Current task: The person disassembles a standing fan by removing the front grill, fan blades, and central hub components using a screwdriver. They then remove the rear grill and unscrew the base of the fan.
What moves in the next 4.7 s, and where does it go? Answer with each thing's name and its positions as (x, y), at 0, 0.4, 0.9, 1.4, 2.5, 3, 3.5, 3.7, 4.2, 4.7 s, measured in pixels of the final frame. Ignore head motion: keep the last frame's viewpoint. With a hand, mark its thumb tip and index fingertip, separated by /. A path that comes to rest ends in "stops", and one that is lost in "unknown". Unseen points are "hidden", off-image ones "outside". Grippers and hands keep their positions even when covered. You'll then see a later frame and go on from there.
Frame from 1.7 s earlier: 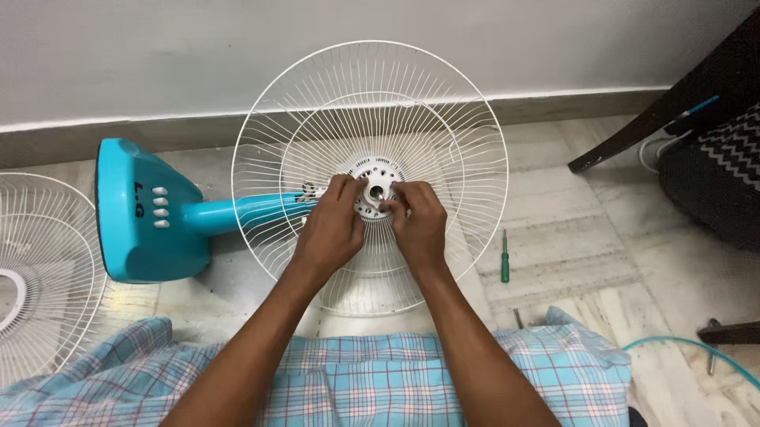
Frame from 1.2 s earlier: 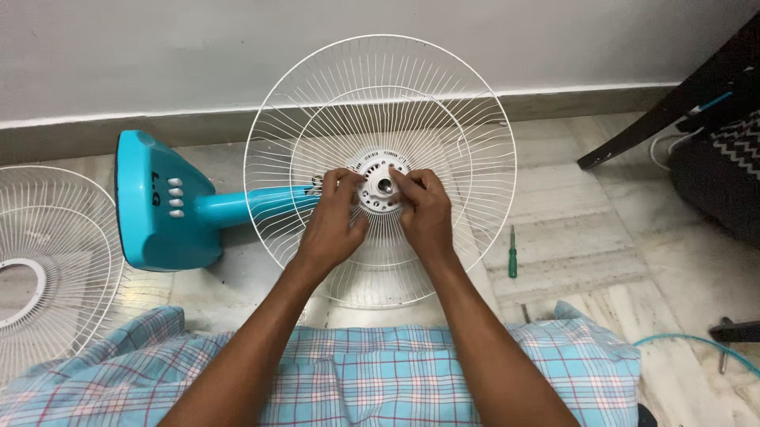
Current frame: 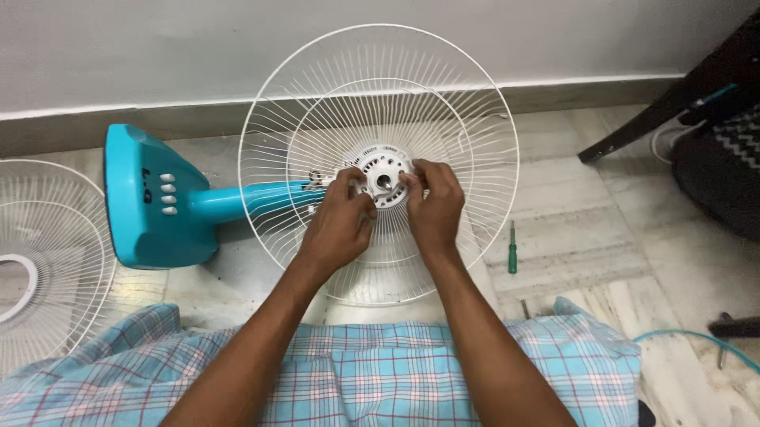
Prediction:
left hand: (366, 221)/(371, 202) (354, 208)/(370, 161) (365, 221)/(370, 200) (362, 214)/(359, 172) (368, 219)/(366, 201) (363, 218)/(363, 184) (356, 215)/(382, 164) (357, 211)/(382, 166) (360, 215)/(360, 166) (358, 214)/(369, 162)
right hand: (410, 178)/(414, 166) (370, 198)/(392, 169) (407, 181)/(409, 176) (381, 194)/(400, 168) (407, 186)/(406, 168) (393, 193)/(399, 166) (367, 203)/(399, 163) (374, 199)/(397, 161) (387, 200)/(402, 164) (385, 198)/(372, 171)

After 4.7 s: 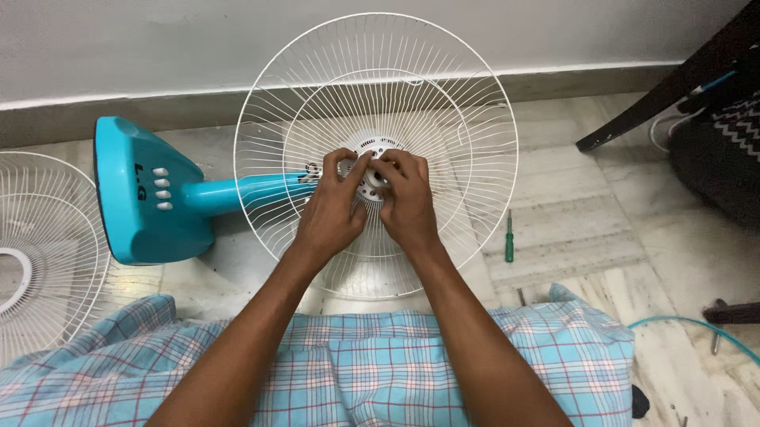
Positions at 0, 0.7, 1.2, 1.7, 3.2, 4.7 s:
left hand: (356, 207)/(367, 154) (364, 206)/(363, 159) (363, 205)/(359, 176) (359, 201)/(359, 157) (360, 206)/(360, 167) (358, 204)/(358, 174)
right hand: (383, 191)/(369, 162) (382, 192)/(397, 159) (395, 194)/(379, 157) (369, 192)/(377, 161) (385, 194)/(364, 174) (368, 191)/(392, 160)

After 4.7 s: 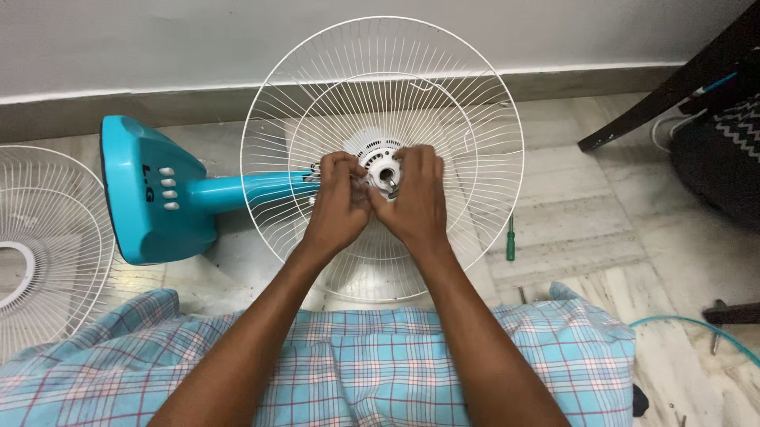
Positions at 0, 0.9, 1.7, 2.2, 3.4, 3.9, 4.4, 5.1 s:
white plastic lock nut: (385, 174) (384, 175) (385, 175) (381, 177) (387, 191) (391, 202) (400, 204) (579, 237)
white wire rear grill with perforated hub: (382, 167) (382, 167) (382, 167) (382, 167) (387, 180) (388, 185) (390, 187) (393, 190)
turquoise fan body with white motor: (209, 195) (209, 195) (209, 195) (209, 195) (213, 200) (218, 205) (222, 205) (226, 196)
left hand: (362, 202)/(362, 172) (357, 203)/(368, 169) (361, 202)/(366, 172) (358, 204)/(363, 178) (379, 203)/(370, 181) (386, 210)/(380, 201) (390, 210)/(383, 205) (571, 233)/(560, 222)
right hand: (372, 189)/(396, 159) (373, 193)/(392, 155) (371, 185)/(400, 157) (383, 192)/(369, 174) (381, 192)/(374, 178) (392, 193)/(379, 183) (395, 208)/(390, 193) (597, 240)/(610, 233)

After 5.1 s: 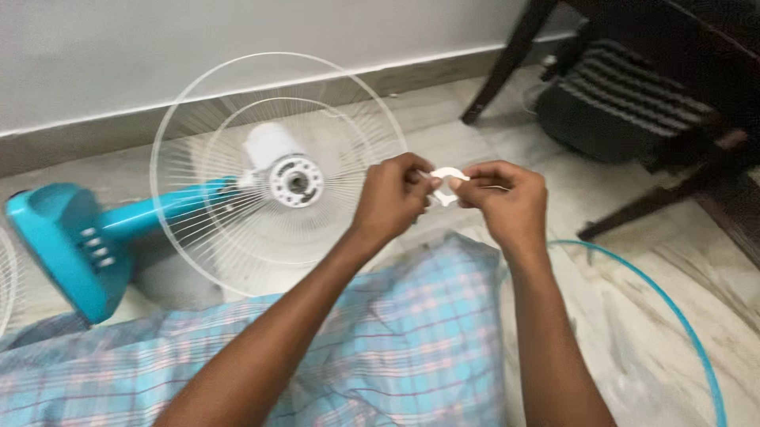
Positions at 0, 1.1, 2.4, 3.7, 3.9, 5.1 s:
white plastic lock nut: (448, 185) (538, 334) (549, 343) stops
white wire rear grill with perforated hub: (292, 180) (292, 180) (292, 180) (290, 173) (287, 166) (273, 149)
left hand: (436, 180)/(429, 174) (542, 343)/(523, 342) (223, 188)/(192, 165) (182, 210)/(150, 196) (178, 201)/(148, 181) (163, 201)/(111, 145)
right hand: (454, 182)/(464, 175) (548, 333)/(553, 322) (378, 182)/(407, 165) (384, 187)/(396, 196) (388, 173)/(387, 185) (390, 158)/(389, 144)

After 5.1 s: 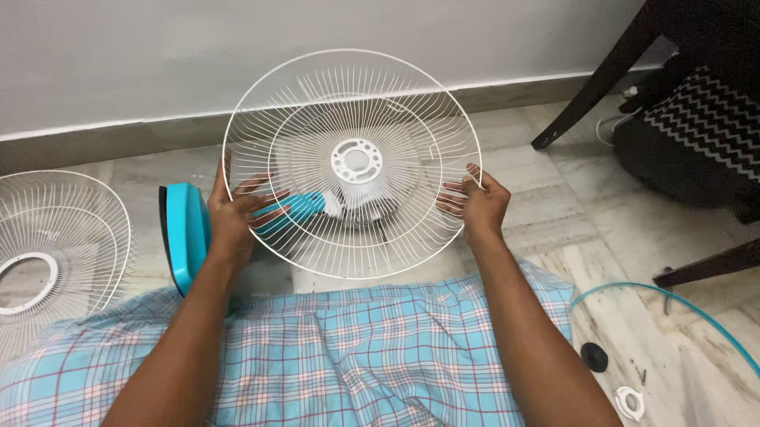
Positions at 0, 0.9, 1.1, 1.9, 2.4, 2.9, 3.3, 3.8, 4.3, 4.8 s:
white wire rear grill with perforated hub: (355, 161) (318, 138) (231, 127) outside (18, 289) outside (6, 299) stops
turquoise fan body with white motor: (243, 221) (243, 221) (243, 221) (243, 221) (243, 221) (243, 221) (243, 221) (243, 221) (240, 241) (241, 237)
green-handled screwdriver: (468, 232) (468, 232) (468, 232) (468, 232) (468, 232) (468, 232) (468, 232) (468, 232) (463, 227) (457, 221)
left hand: (260, 203)/(225, 151) (185, 177)/(174, 125) (60, 199)/(21, 142) outside outside outside (112, 211)/(107, 191) (317, 253)/(317, 210) (340, 249)/(340, 201) (289, 241)/(270, 207)
right hand: (467, 179)/(467, 164) (437, 169)/(441, 151) (359, 151)/(369, 136) (81, 224)/(90, 226) (107, 240)/(113, 226) (57, 232)/(61, 210) (215, 185)/(210, 176) (450, 225)/(468, 216) (459, 238)/(476, 231) (452, 221)/(464, 225)

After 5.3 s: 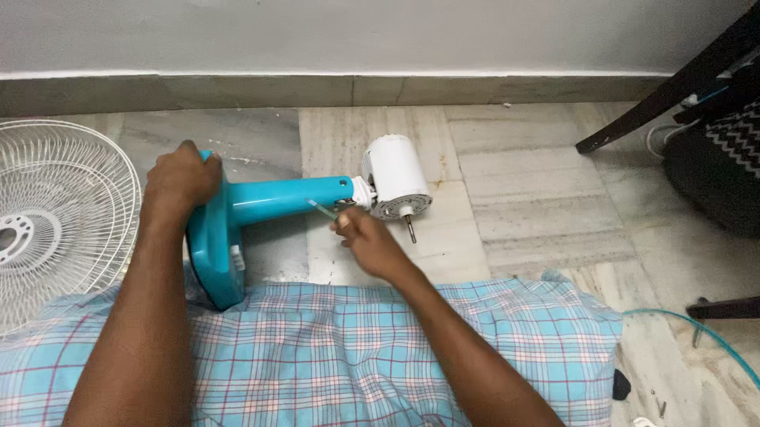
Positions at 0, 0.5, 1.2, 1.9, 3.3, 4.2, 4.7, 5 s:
turquoise fan body with white motor: (259, 202) (334, 191) (378, 193) (418, 189) (352, 333) (353, 358) (344, 380) (347, 380)
green-handled screwdriver: (329, 213) (371, 186) (389, 214) (492, 193) (513, 283) (386, 395) (274, 421) (275, 421)
left hand: (217, 160)/(191, 153) (286, 150)/(270, 152) (332, 198)/(310, 183) (364, 175)/(357, 191) (286, 361)/(300, 358) (247, 397)/(250, 326) (239, 398)/(237, 353) (241, 396)/(241, 351)
right hand: (343, 215)/(336, 224) (380, 189)/(367, 203) (376, 270)/(391, 216) (455, 200)/(488, 194) (493, 300)/(481, 313) outside/(371, 414) outside outside

